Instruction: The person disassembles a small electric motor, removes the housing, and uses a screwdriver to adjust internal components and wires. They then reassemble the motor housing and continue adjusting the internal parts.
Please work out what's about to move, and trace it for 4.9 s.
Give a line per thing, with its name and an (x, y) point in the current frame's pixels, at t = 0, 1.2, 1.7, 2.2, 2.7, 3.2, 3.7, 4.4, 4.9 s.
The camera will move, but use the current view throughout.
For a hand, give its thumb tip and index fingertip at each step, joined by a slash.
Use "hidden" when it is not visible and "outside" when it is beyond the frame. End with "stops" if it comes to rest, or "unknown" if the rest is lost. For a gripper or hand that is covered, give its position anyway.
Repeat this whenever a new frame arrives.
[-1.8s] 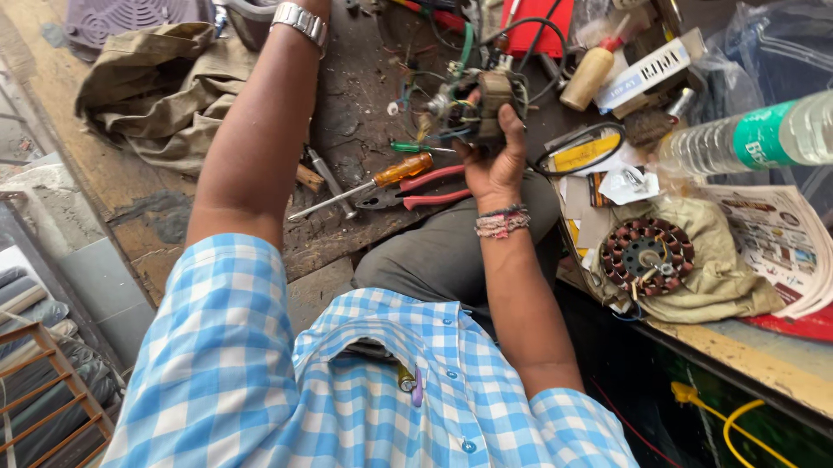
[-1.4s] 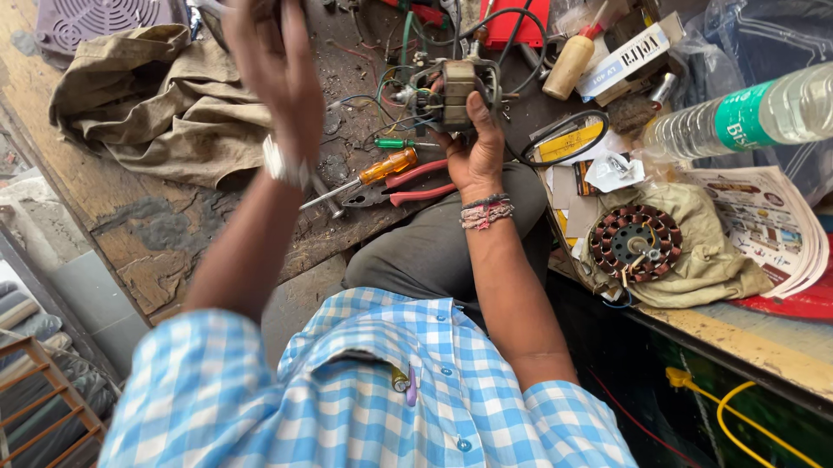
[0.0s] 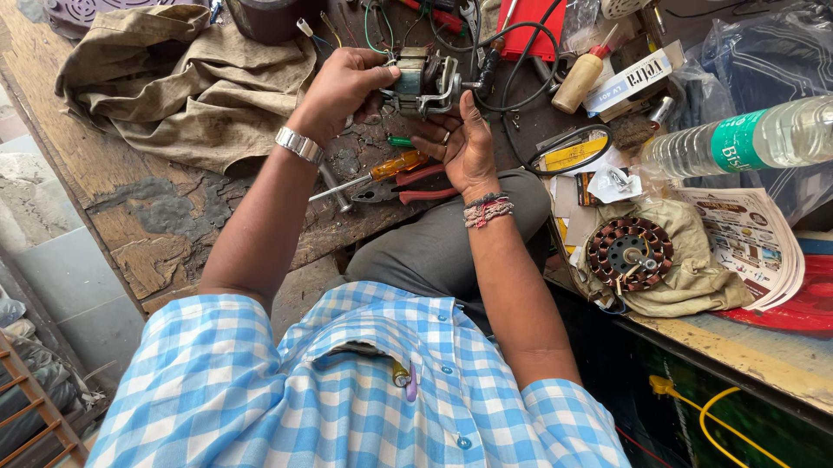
small electric motor with wires: (419, 82) (411, 72) (412, 71) (406, 70) (410, 82) (414, 82) (417, 80) (419, 68) (421, 74)
left hand: (399, 72)/(401, 78) (379, 44)/(359, 62) (380, 43)/(363, 63) (369, 43)/(353, 64) (375, 50)/(368, 65) (380, 58)/(373, 47) (408, 121)/(408, 99) (406, 99)/(404, 80) (408, 94)/(407, 72)
right hand: (472, 96)/(435, 95) (492, 98)/(437, 98) (492, 99)/(438, 98) (473, 99)/(433, 95) (473, 93)/(445, 91) (454, 91)/(452, 83) (442, 95)/(450, 79) (463, 107)/(472, 96) (477, 135)/(486, 131)

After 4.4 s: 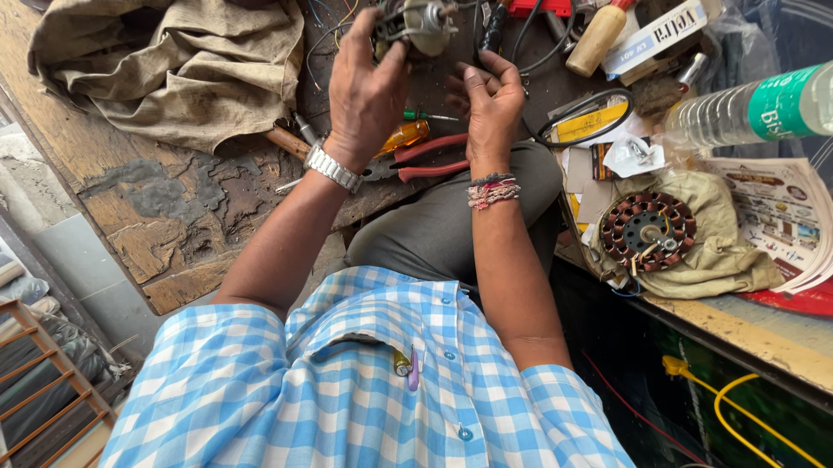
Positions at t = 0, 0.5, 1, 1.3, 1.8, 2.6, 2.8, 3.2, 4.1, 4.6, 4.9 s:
small electric motor with wires: (414, 23) (417, 31) (418, 27) (414, 28) (419, 30) (426, 17) (430, 25) (425, 24) (436, 62) stops
left hand: (401, 61)/(397, 38) (402, 54)/(400, 29) (403, 53)/(402, 26) (399, 51)/(401, 26) (400, 52)/(404, 28) (406, 49)/(409, 25) (404, 51)/(410, 23) (405, 53)/(408, 30) (414, 102)/(415, 96) (409, 135)/(404, 119) (419, 142)/(400, 90)
right hand: (465, 68)/(476, 54) (482, 99)/(492, 94) (447, 140)/(447, 123) (449, 124)/(446, 111) (473, 107)/(480, 113) (482, 93)/(480, 118) (532, 71)/(505, 97) (494, 84)/(494, 108) (573, 41)/(530, 36) (636, 55)/(581, 70) (620, 48)/(569, 62)

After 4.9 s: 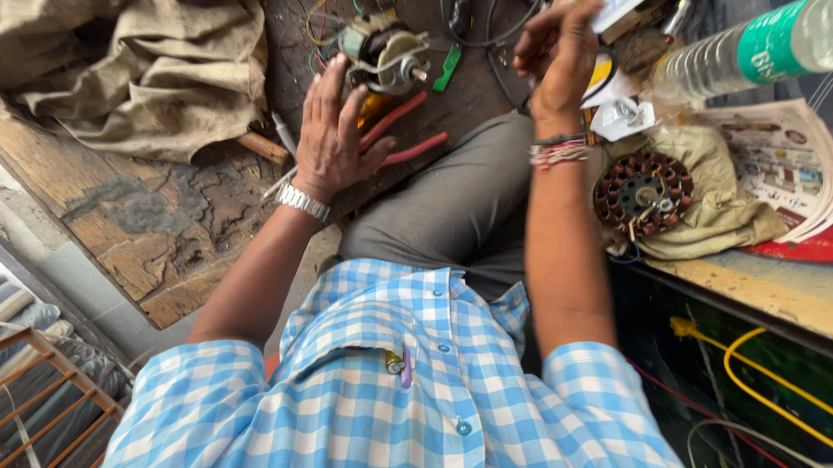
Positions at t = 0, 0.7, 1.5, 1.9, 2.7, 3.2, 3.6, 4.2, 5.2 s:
left hand: (390, 132)/(361, 81) (389, 135)/(373, 79) (354, 77)/(333, 48) (357, 29)/(340, 1) (383, 82)/(350, 73) (397, 113)/(366, 110) (398, 114)/(371, 112) (398, 117)/(376, 112) (395, 118)/(379, 111)
right hand: (584, 11)/(534, 31) (478, 28)/(453, 64) (396, 105)/(431, 35) (398, 97)/(435, 21) (411, 108)/(440, 55) (438, 99)/(452, 90) (442, 94)/(454, 98) stops

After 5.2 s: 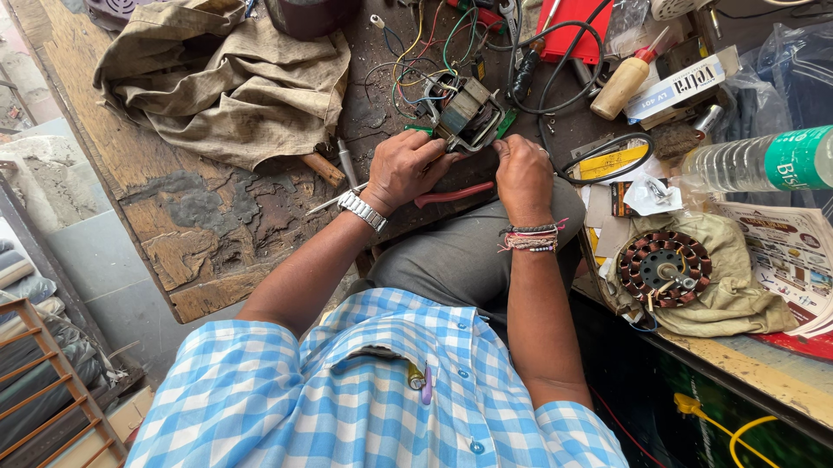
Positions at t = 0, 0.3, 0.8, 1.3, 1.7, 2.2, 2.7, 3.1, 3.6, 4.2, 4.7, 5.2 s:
small electric motor with wires: (463, 109) (463, 109) (463, 109) (463, 109) (463, 109) (463, 109) (463, 109) (463, 109) (449, 72) (452, 68) stops
left hand: (454, 160)/(441, 152) (453, 158)/(439, 152) (454, 159)/(438, 152) (453, 158)/(440, 153) (451, 159)/(439, 151) (449, 158)/(440, 150) (450, 157)/(439, 151) (446, 146)/(434, 140) (450, 80)/(432, 83) (461, 101)/(422, 46) (447, 92)/(391, 41) (471, 117)/(396, 16)
right hand: (496, 141)/(505, 148) (492, 148)/(507, 145) (495, 143)/(506, 150) (494, 146)/(507, 148) (493, 143)/(505, 150) (490, 147)/(507, 146) (495, 141)/(507, 153) (485, 138)/(497, 146) (466, 119)/(475, 127) (475, 106)/(478, 125) (475, 105)/(483, 133) (479, 103)/(487, 131)

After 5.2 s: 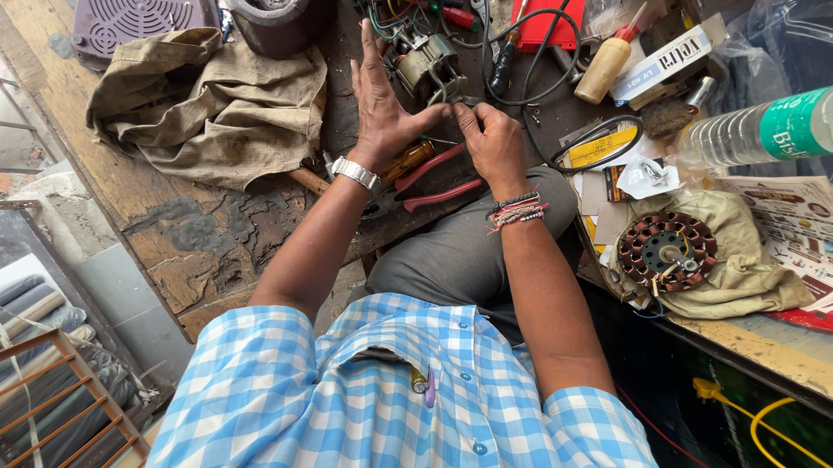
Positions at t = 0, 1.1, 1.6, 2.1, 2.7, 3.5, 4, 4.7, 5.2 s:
long black-handled screwdriver: (509, 47) (509, 47) (509, 47) (509, 47) (509, 47) (509, 47) (507, 56) (527, 106) (498, 168)
left hand: (452, 119)/(367, 28) (384, 35)/(380, 36) unknown
right hand: (457, 105)/(469, 131) (455, 106)/(462, 127) (457, 106)/(465, 128) (456, 107)/(466, 125) (461, 206)/(468, 183) (530, 67)/(549, 60) (493, 77)/(524, 56) (534, 135)/(521, 115) (498, 199)/(511, 171)

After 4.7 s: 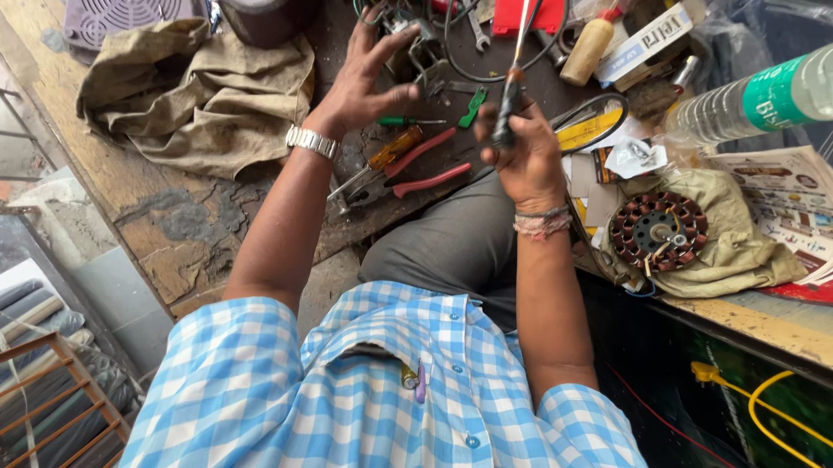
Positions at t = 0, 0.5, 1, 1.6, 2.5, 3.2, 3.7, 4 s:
long black-handled screwdriver: (512, 85) (486, 148) (467, 139) (468, 140) (460, 140) (464, 124) (465, 130) (462, 134)
left hand: (416, 103)/(411, 34) (417, 102)/(413, 36) (429, 108)/(409, 26) (447, 99)/(418, 20) (445, 87)/(426, 31) (446, 83)/(431, 26) stops
right hand: (521, 114)/(507, 95) (487, 180)/(499, 151) (467, 161)/(478, 136) (471, 165)/(481, 139) (485, 153)/(468, 133) (474, 166)/(479, 126) (475, 151)/(479, 120) (474, 155)/(476, 122)

